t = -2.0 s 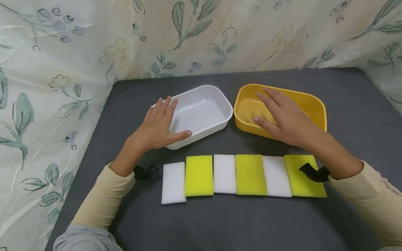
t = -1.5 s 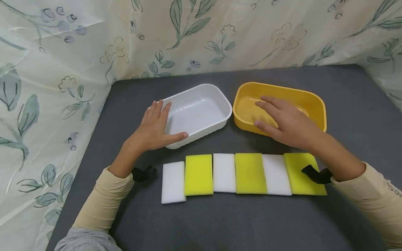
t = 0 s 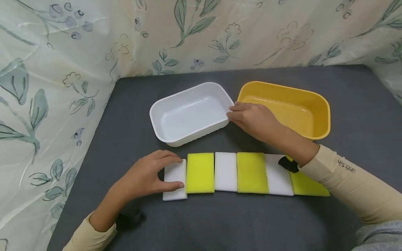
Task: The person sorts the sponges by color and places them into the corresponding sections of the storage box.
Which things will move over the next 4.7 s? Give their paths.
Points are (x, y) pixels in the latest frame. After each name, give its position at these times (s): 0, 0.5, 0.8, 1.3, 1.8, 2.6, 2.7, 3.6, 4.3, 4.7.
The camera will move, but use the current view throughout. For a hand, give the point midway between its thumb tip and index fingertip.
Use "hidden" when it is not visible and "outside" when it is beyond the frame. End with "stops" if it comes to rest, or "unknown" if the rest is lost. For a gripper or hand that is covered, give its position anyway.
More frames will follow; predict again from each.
white sponge: (175, 178) (174, 180) (172, 180) (163, 152) (167, 120) (177, 120) (177, 120) (172, 126) stops
left hand: (184, 174) (182, 184) (179, 183) (168, 155) (173, 120) (180, 122) (180, 122) (198, 137) (225, 179) (226, 178)

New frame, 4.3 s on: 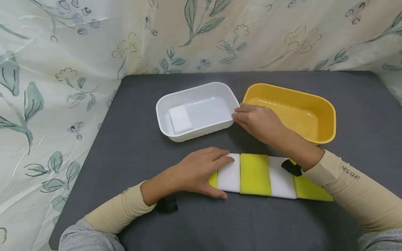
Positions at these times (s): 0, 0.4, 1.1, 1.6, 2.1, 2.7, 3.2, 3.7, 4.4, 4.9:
white sponge: (229, 173) (229, 173) (231, 175) (231, 169) (211, 127) (200, 112) stops
left hand: (232, 178) (232, 177) (234, 180) (232, 172) (212, 130) (201, 110) (203, 113) (203, 114) (198, 110) (184, 119)

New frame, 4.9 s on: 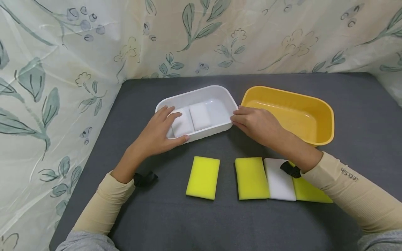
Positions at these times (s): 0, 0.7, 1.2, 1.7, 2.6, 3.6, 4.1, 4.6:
yellow sponge: (203, 178) (203, 178) (203, 178) (203, 178) (204, 179) (228, 151) (249, 126) (262, 114)
left hand: (185, 126) (182, 137) (181, 142) stops
right hand: (234, 122) (234, 124) (234, 124) (239, 134) (210, 197) (232, 163) (254, 135) (266, 119)

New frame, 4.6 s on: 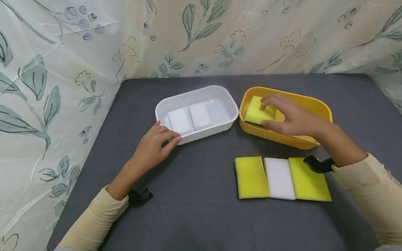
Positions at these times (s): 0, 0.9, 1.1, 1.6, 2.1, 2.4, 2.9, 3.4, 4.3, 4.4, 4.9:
darker yellow sponge: (252, 178) (252, 178) (252, 178) (252, 178) (252, 178) (252, 183) (269, 150) (293, 116) (285, 119) stops
right hand: (264, 117) (263, 120) (263, 120) (257, 150) (252, 195) (252, 193) (272, 162) (294, 124) (286, 127) (286, 127) (296, 138)

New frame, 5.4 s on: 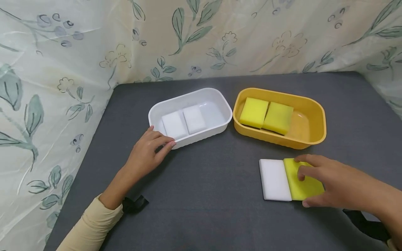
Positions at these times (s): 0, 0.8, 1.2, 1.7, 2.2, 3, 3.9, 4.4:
yellow sponge: (305, 181) (326, 154) (312, 122) (299, 122) (297, 124) (293, 126) (298, 123) (298, 123)
right hand: (303, 197) (319, 164) (313, 133) (300, 130) (294, 127) (290, 127) (279, 167) (271, 194)

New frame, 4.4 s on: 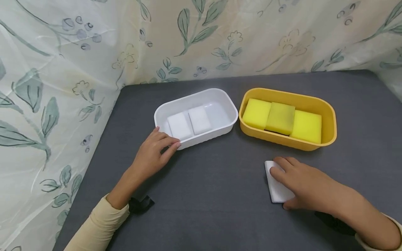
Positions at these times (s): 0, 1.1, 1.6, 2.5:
white sponge: (279, 183) (220, 116) (217, 116) (215, 117)
right hand: (280, 196) (222, 120) (220, 119) (217, 120)

